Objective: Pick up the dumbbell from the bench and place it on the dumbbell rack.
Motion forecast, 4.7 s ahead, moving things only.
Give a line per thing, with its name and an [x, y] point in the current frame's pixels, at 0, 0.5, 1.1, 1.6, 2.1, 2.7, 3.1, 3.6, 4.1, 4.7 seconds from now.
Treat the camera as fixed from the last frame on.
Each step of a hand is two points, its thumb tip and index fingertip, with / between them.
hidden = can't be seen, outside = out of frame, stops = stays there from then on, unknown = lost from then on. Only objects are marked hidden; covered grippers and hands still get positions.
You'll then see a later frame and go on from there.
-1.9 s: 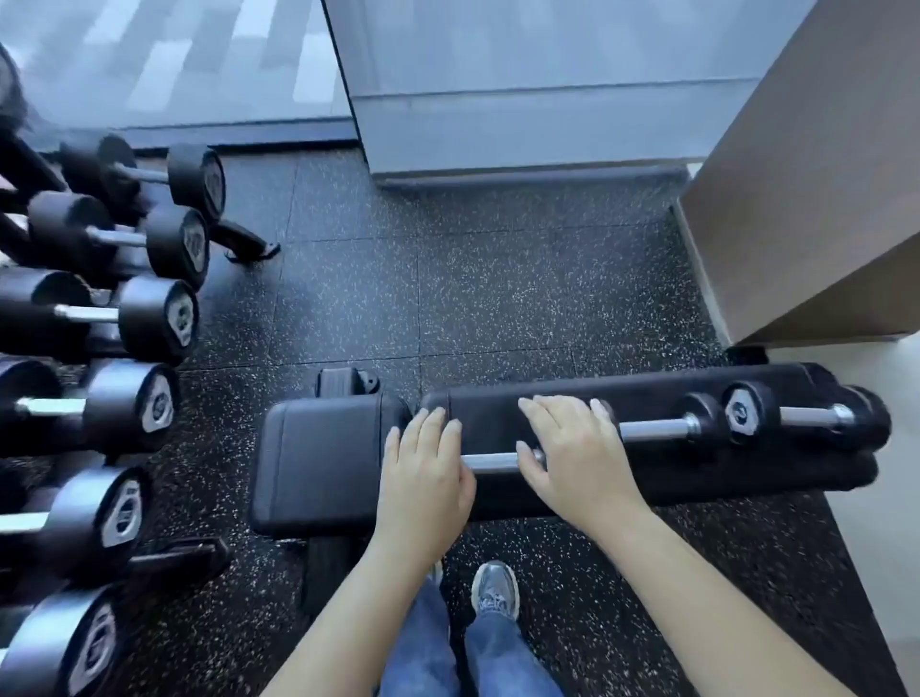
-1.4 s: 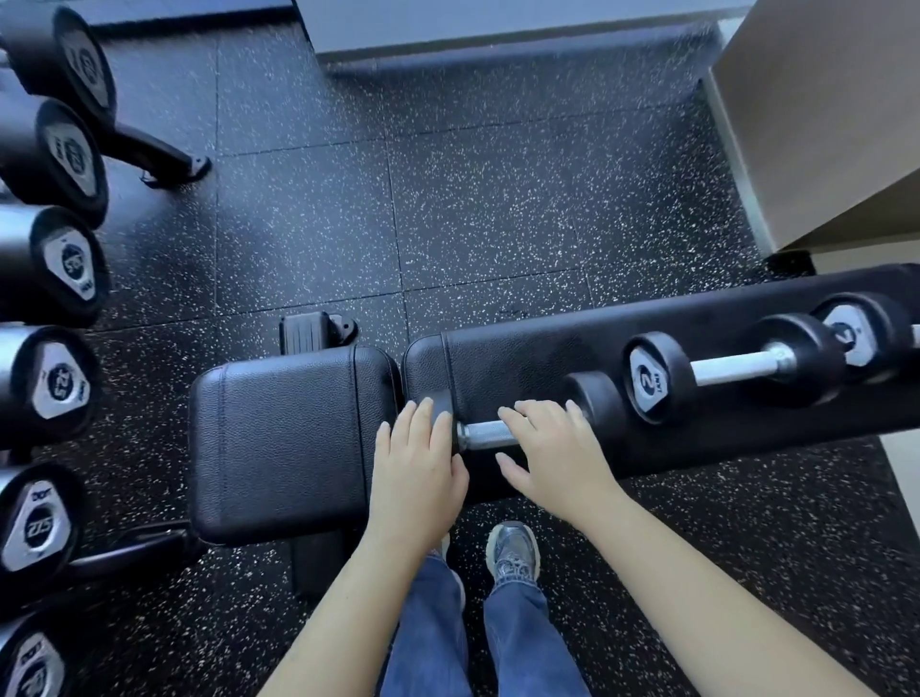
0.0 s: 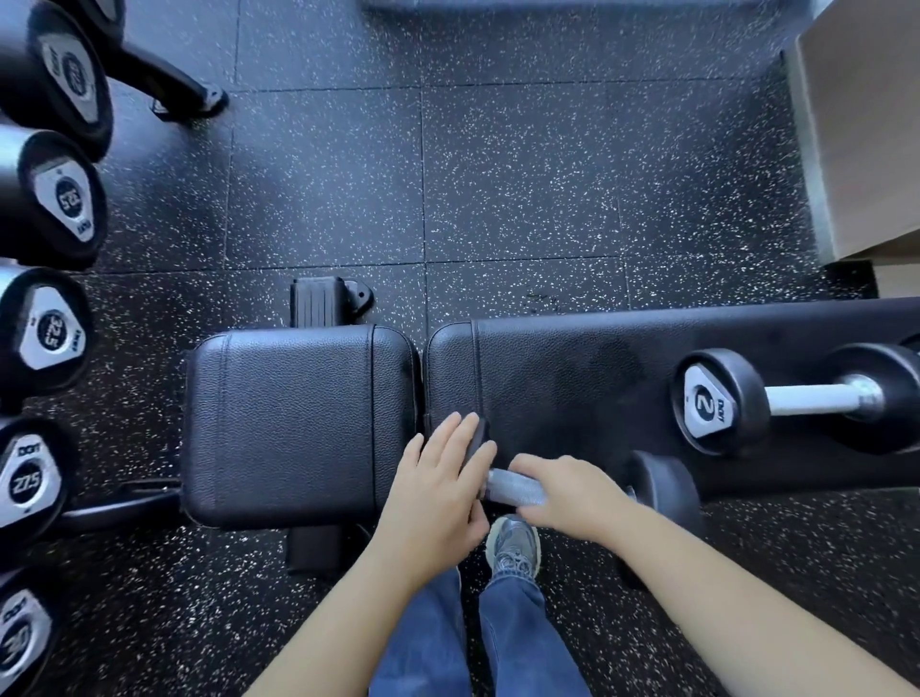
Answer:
black dumbbell with thicker heads: [558, 497] [599, 581] hidden hidden hidden hidden hidden hidden hidden hidden
left hand: [472, 502]/[487, 443] [458, 546]/[505, 463] unknown
right hand: [521, 505]/[512, 478] [501, 565]/[500, 504] unknown

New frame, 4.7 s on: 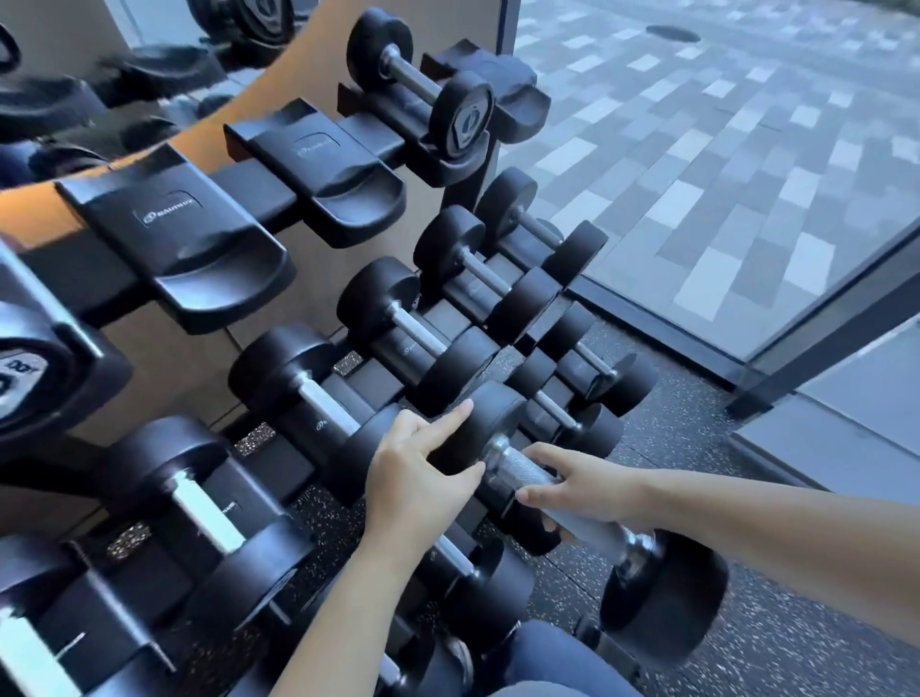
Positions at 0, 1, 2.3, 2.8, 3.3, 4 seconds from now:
black dumbbell with thicker heads: [563, 503] [628, 307] [825, 269] [749, 212] [681, 169] [671, 111]
left hand: [481, 461]/[469, 392] [576, 280]/[562, 229] [788, 238]/[779, 201] [713, 187]/[704, 152] [645, 148]/[634, 119] [652, 102]/[636, 77]
right hand: [512, 491]/[510, 471] [593, 307]/[581, 301] [798, 269]/[770, 256] [727, 215]/[708, 205] [666, 172]/[644, 169] [663, 122]/[643, 120]

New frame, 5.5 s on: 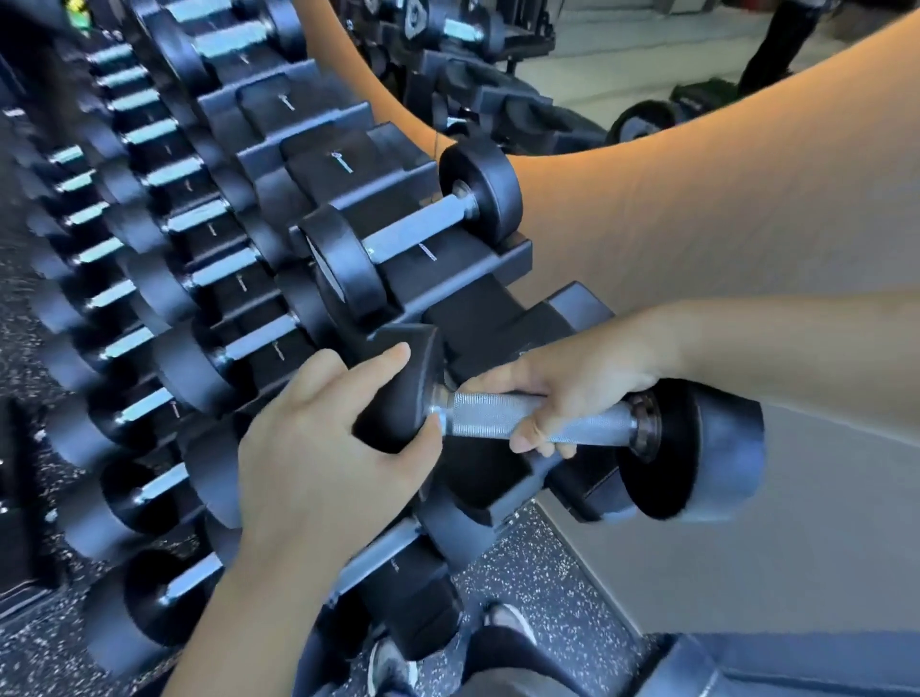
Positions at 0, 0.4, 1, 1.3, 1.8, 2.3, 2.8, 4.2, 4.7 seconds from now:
black dumbbell with thicker heads: hidden [559, 378] [533, 365] [533, 365] [526, 364] stops

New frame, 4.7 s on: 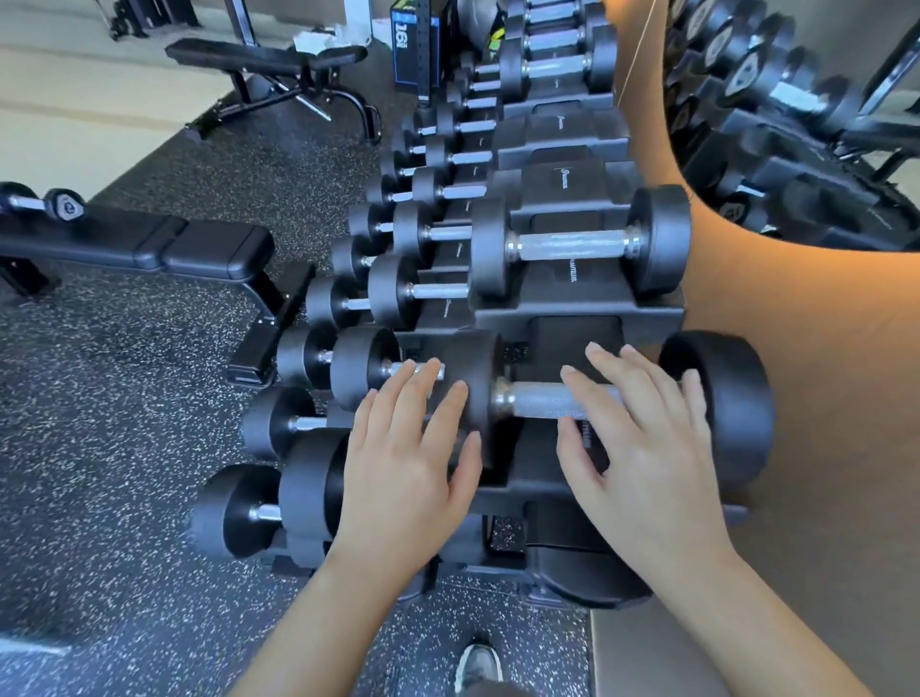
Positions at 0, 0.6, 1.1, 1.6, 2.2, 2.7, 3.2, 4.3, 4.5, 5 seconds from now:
left hand: [464, 428]/[451, 387] [1, 561]/[14, 520] outside outside outside outside outside outside outside [1, 196]/[13, 191]
right hand: [578, 410]/[573, 375] [79, 519]/[113, 475] outside outside outside outside outside outside outside/[1, 147] [21, 209]/[36, 198]

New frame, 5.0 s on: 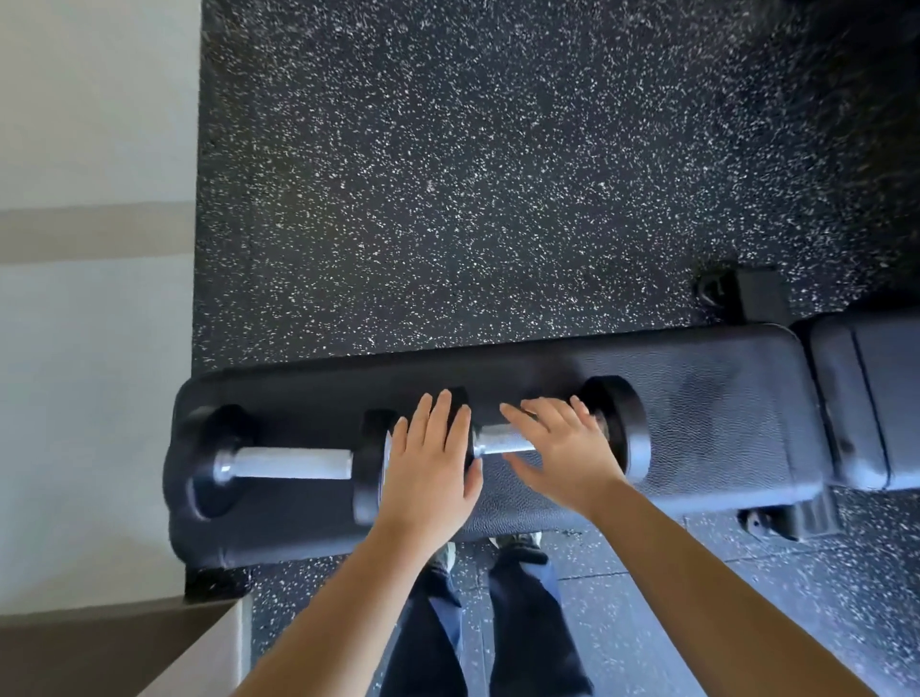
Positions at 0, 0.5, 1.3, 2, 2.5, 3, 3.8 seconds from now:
small black dumbbell marked 2: [535, 435] [537, 436] [556, 476] outside hidden hidden hidden
left hand: [470, 466]/[456, 419] [479, 456]/[460, 407] [486, 461]/[485, 406] [687, 684]/[739, 535] unknown
right hand: [513, 471]/[510, 414] [505, 467]/[484, 419] [506, 480]/[494, 435] outside/[762, 585] unknown

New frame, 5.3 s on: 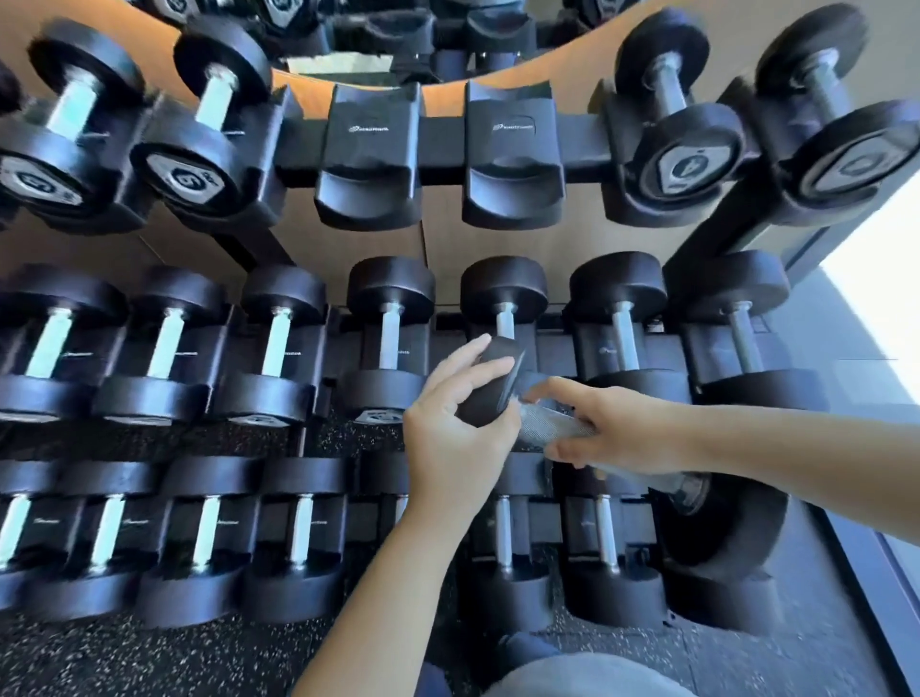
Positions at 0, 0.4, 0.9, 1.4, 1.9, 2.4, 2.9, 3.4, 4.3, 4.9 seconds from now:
small black dumbbell marked 2: [604, 453] [555, 372] [471, 282] [517, 183] [519, 126] [519, 109] [522, 114] [504, 82] [510, 77] [500, 78]
left hand: [518, 403]/[520, 358] [483, 330]/[484, 285] [452, 204]/[463, 178] [497, 148]/[495, 96] [499, 130]/[491, 89] [490, 126]/[477, 86] [495, 130]/[482, 92] [500, 130]/[491, 102] [507, 139]/[500, 115] [478, 199]/[469, 178]
right hand: [541, 444]/[517, 398] [504, 377]/[490, 343] [444, 272]/[459, 250] [484, 152]/[505, 146] [493, 103]/[518, 95] [502, 82]/[523, 76] [504, 102]/[528, 88] [506, 107]/[515, 81] [517, 124]/[521, 113] [512, 198]/[528, 162]

